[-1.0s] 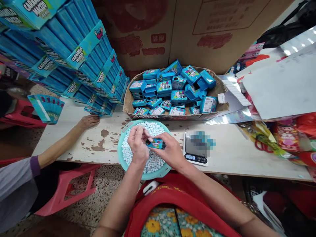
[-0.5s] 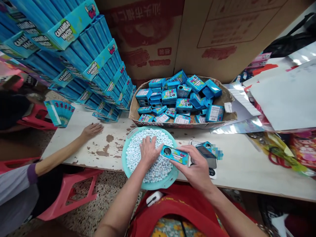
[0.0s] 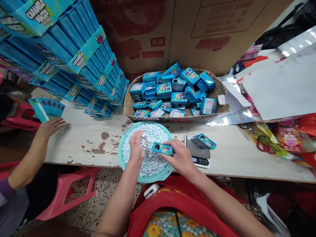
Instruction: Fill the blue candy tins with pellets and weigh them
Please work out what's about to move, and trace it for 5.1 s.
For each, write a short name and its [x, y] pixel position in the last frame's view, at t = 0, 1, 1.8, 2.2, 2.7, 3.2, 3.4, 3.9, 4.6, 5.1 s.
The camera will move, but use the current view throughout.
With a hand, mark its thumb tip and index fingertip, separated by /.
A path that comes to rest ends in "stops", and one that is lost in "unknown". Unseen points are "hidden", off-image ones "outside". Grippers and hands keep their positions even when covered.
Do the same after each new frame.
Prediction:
blue candy tin: [162, 149] [157, 144] [155, 143] [155, 143] [208, 154] [217, 146] [207, 143] [205, 144] stops
blue candy tin: [204, 142] [204, 142] [204, 142] [204, 142] [204, 142] [198, 133] [188, 136] [170, 152] [170, 145] [133, 141]
left hand: [143, 131]/[143, 135] [144, 127]/[147, 132] [141, 126]/[144, 129] [151, 128]/[152, 131] [172, 129]/[170, 129] [202, 138]/[201, 130] [194, 142]/[190, 132] [148, 133]/[156, 136] [153, 139]/[155, 134] unknown
right hand: [161, 153]/[163, 145] [156, 151]/[158, 143] [154, 147]/[155, 139] [154, 148]/[157, 138] [213, 159]/[219, 148] [221, 147]/[226, 144] [209, 144]/[217, 138] [169, 155]/[171, 147] [171, 151]/[172, 142] [180, 168]/[178, 165]

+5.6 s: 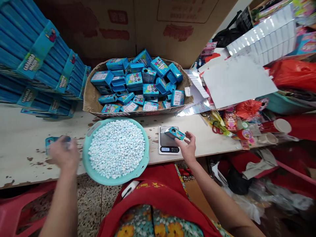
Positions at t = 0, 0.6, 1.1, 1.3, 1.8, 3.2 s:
blue candy tin: [175, 134] [162, 136] [129, 144] [126, 142] [129, 136] hidden
left hand: [107, 139]/[105, 133] [112, 141]/[112, 142] [120, 142]/[121, 143] [103, 140]/[106, 135] [112, 154]/[113, 151] [96, 161]/[100, 158]
right hand: [178, 139]/[187, 133] [159, 141]/[164, 133] [127, 151]/[127, 142] [124, 150]/[124, 139] [120, 145]/[126, 133] unknown

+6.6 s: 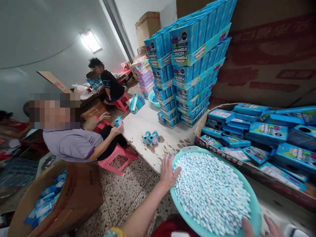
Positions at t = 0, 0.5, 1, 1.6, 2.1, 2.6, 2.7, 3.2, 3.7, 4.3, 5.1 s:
blue candy tin: [118, 122] [118, 122] [128, 139] [193, 172] [254, 200] [248, 199] [246, 199] [249, 203] [255, 204] [261, 212] [266, 219]
left hand: [179, 169]/[173, 157] [150, 156]/[141, 149] [128, 142]/[126, 142] [172, 183]/[180, 179] [195, 190]/[198, 186] [218, 193]/[216, 187] [218, 191]/[216, 187] [225, 198]/[221, 197] [235, 203]/[230, 194] [237, 212]/[228, 192] [236, 205]/[235, 199]

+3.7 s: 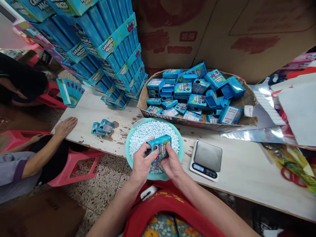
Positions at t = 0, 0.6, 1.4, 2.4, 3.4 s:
left hand: [159, 151]/[158, 147] [160, 157]/[155, 147] [157, 154]/[159, 149] [149, 160]/[144, 135] [106, 126]/[90, 119]
right hand: [168, 142]/[163, 141] [168, 142]/[160, 142] [165, 148]/[163, 146] [165, 147]/[162, 145] [151, 154]/[152, 146]

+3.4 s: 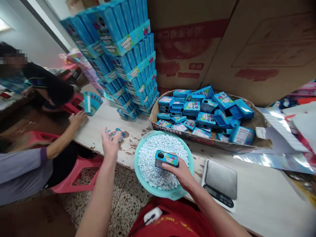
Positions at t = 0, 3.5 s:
blue candy tin: [166, 160] [127, 144]
left hand: [123, 133]/[110, 126] [122, 145]/[122, 142]
right hand: [162, 164]/[163, 156] [232, 185]/[246, 188]

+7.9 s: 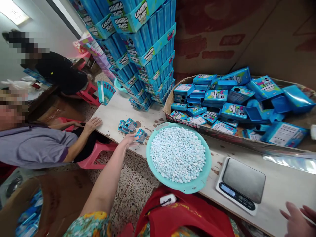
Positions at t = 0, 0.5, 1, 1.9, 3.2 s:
blue candy tin: [141, 136] [141, 136] [139, 136] [165, 146] outside
left hand: [140, 136]/[136, 135] [138, 134]/[137, 135] [139, 134]/[138, 135] [147, 148]/[149, 143] unknown

